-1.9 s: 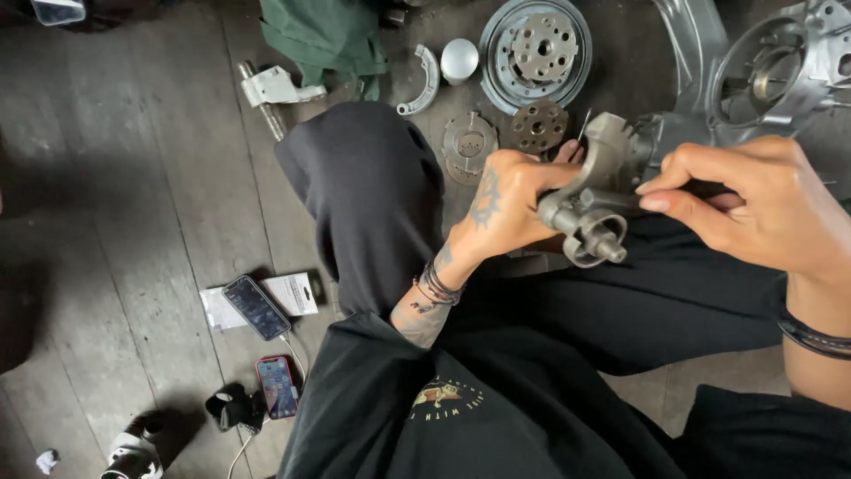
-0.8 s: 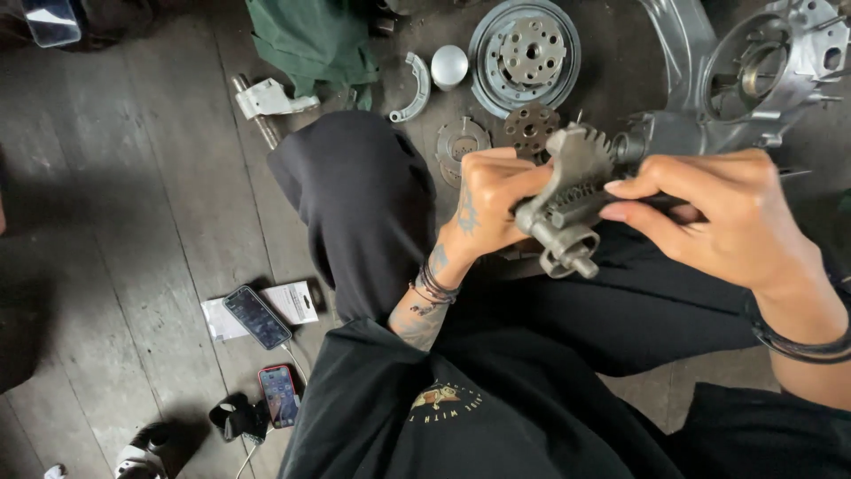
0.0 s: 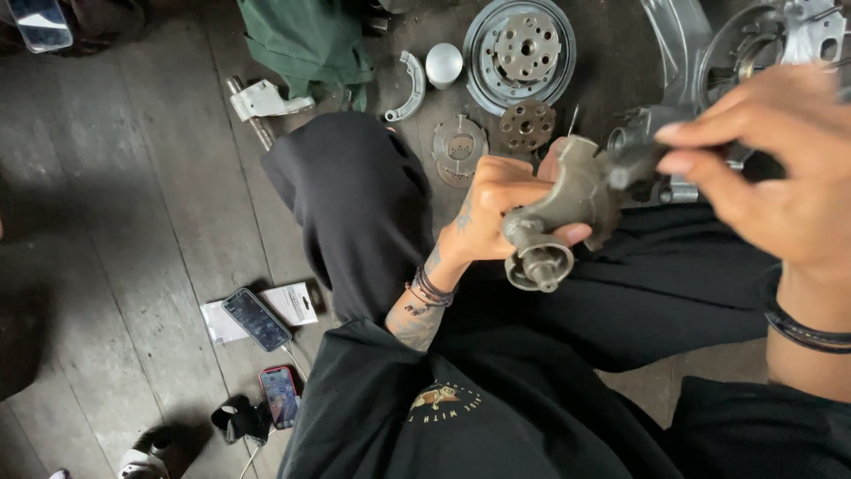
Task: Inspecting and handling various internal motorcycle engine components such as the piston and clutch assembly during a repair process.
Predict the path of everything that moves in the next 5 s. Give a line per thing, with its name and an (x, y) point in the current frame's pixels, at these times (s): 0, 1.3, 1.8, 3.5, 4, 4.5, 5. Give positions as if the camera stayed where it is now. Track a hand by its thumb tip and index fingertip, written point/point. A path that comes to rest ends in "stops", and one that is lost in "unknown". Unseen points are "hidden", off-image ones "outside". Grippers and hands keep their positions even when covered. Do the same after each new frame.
toothed kick-start quadrant gear with shaft: (564, 210) (548, 191) (547, 193) hidden hidden (645, 45) (548, 77)
black-handled wire brush: (658, 154) (641, 191) (637, 173) hidden hidden hidden outside
left hand: (579, 225)/(538, 225) (567, 216)/(524, 224) (577, 214)/(544, 209) (301, 313)/(257, 322) (292, 310)/(241, 325) (239, 265)/(160, 296) (410, 263)/(176, 137)
right hand: (663, 154)/(677, 140) (630, 192)/(666, 191) (628, 176)/(655, 164) unknown

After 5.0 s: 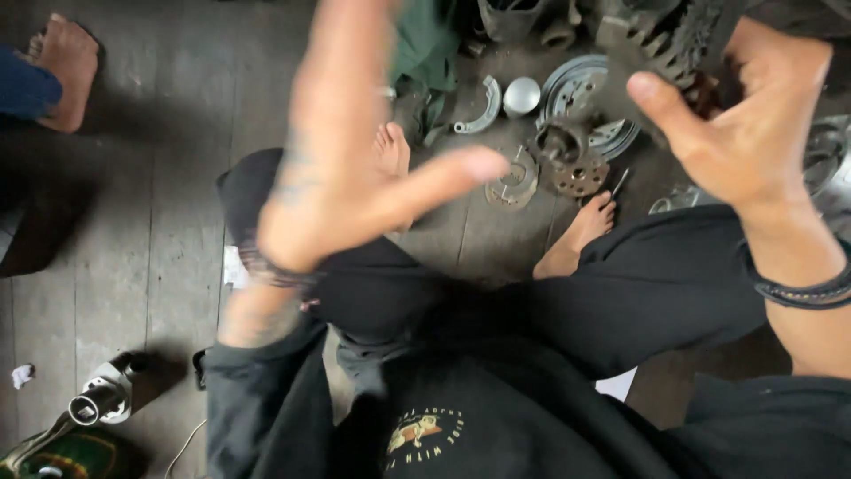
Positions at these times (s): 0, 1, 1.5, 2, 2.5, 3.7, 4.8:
toothed kick-start quadrant gear with shaft: (622, 90) (569, 146) (573, 136) (561, 147) (559, 162) (582, 172) (590, 174)
black-handled wire brush: (715, 33) (660, 141) (645, 122) (638, 124) (619, 147) (623, 178) (674, 150)
left hand: (494, 160)/outside (590, 236)/(561, 162) (606, 208)/(590, 106) (581, 207)/(581, 112) (575, 226)/(575, 132) (592, 220)/(581, 150) (602, 232)/(605, 151)
right hand: (640, 77)/(677, 76) (662, 140)/(685, 121) (621, 137)/(642, 114) (608, 145)/(632, 125) (592, 164)/(619, 148) (623, 186)/(643, 159) (633, 177)/(690, 144)

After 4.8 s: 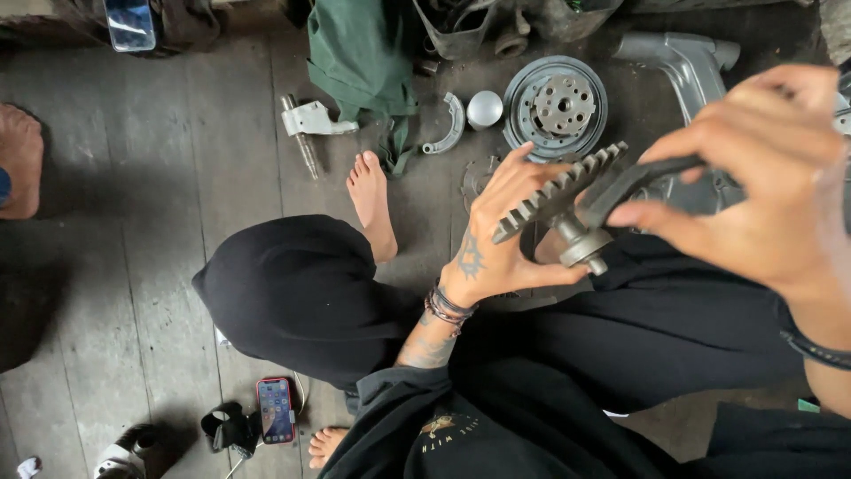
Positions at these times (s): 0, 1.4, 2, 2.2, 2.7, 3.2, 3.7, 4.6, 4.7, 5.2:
toothed kick-start quadrant gear with shaft: (565, 205) (564, 217) (567, 209) (561, 211) (563, 204) (562, 197) (554, 198) stops
black-handled wire brush: (645, 173) (640, 175) (619, 193) (651, 154) (629, 174) (590, 215) (594, 206) (580, 204) (608, 175) (591, 194)
left hand: (587, 259)/(576, 183) (592, 254)/(572, 190) (600, 255)/(573, 189) (595, 249)/(568, 188) (596, 252)/(572, 182) (594, 256)/(574, 184) (589, 259)/(570, 182) (589, 256)/(565, 176) stops
right hand: (608, 203)/(659, 165) (609, 191)/(675, 163) (578, 213)/(642, 188) (594, 197)/(662, 166) (600, 194)/(660, 167) (560, 215)/(618, 189) (556, 223)/(622, 194) (540, 209)/(611, 186) (560, 197)/(631, 175) (558, 199)/(633, 177)

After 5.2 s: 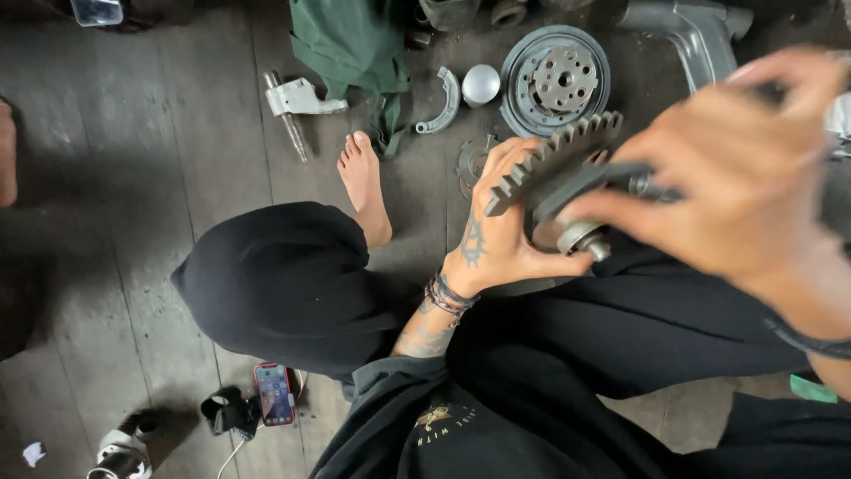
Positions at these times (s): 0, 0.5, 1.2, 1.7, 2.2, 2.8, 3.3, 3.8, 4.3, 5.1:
toothed kick-start quadrant gear with shaft: (556, 176) (564, 196) (549, 177) (447, 139) (465, 149) (466, 152) (447, 142) stops
black-handled wire brush: (598, 176) (632, 171) (679, 130) (595, 68) (562, 48) hidden hidden hidden (548, 101) (536, 100)
perforated clutch plate with hub: (564, 79) (564, 79) (564, 79) (564, 79) (552, 53) (560, 62) (550, 76) (471, 122) (466, 132) (464, 125)
left hand: (586, 246)/(565, 154) (591, 243)/(573, 171) (582, 231)/(552, 150) (472, 138)/(448, 145) (482, 166)/(455, 163) (473, 175)/(446, 158) (477, 169)/(428, 149) (472, 130)/(456, 127) (461, 136)/(450, 134) (462, 132)/(454, 143)
right hand: (562, 182)/(644, 157) (595, 207)/(648, 170) (624, 149)/(667, 123) (604, 82)/(620, 60) (547, 104)/(566, 23) (549, 111)/(575, 47) (535, 128)/(558, 62) (470, 170)/(472, 98) (542, 112)/(550, 94) (542, 104)/(542, 95)

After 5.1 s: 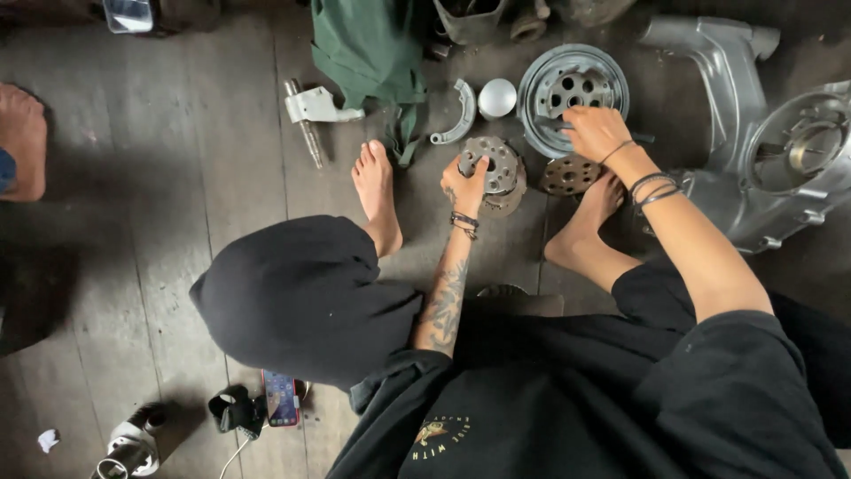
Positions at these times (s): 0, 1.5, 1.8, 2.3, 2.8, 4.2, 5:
black-handled wire brush: (561, 125) (674, 91) (659, 111) (659, 113) (655, 116) hidden hidden
perforated clutch plate with hub: (488, 165) (565, 96) (578, 78) (573, 83) (570, 91) (572, 83) (593, 67)
clutch basket with large holes: (576, 94) hidden hidden hidden hidden (615, 68) (618, 76)
left hand: (485, 156)/(476, 166) (550, 91)/(534, 106) (569, 93)/(586, 75) (567, 101)/(571, 95) (555, 105)/(572, 92) (551, 113)/(555, 87) (560, 111)/(575, 93)
right hand: (567, 130)/(567, 120) (666, 110)/(689, 96) (652, 124)/(668, 111) (655, 125)/(668, 111) (650, 130)/(663, 119) (589, 96)/(608, 80) (589, 107)/(608, 92)

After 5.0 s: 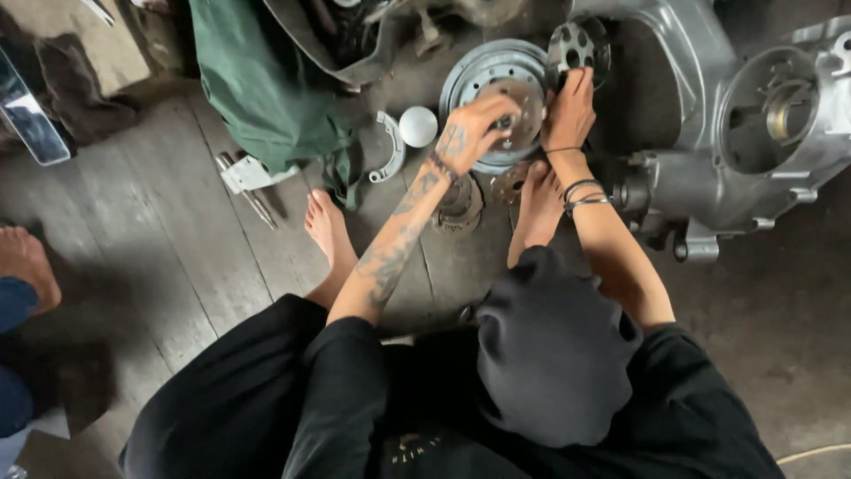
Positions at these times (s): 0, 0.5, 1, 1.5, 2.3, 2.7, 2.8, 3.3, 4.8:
clutch basket with large holes: (578, 52) (578, 52) (580, 54) (577, 58) (578, 63) (578, 65) (579, 63) (579, 61) (596, 59)
left hand: (504, 137)/(516, 114) (492, 128)/(505, 109) (494, 135)/(496, 114) (517, 128)/(505, 111) (511, 124)/(512, 105) (510, 128)/(510, 110) (508, 129)/(510, 111) (509, 125)/(510, 106) (508, 153)/(476, 76)
right hand: (553, 95)/(570, 77) (553, 93)/(570, 75) (554, 94)/(568, 76) (555, 101)/(565, 81) (554, 101)/(565, 83) (553, 102)/(566, 83) (553, 102)/(566, 83) (554, 100)/(566, 81) (581, 96)/(593, 81)

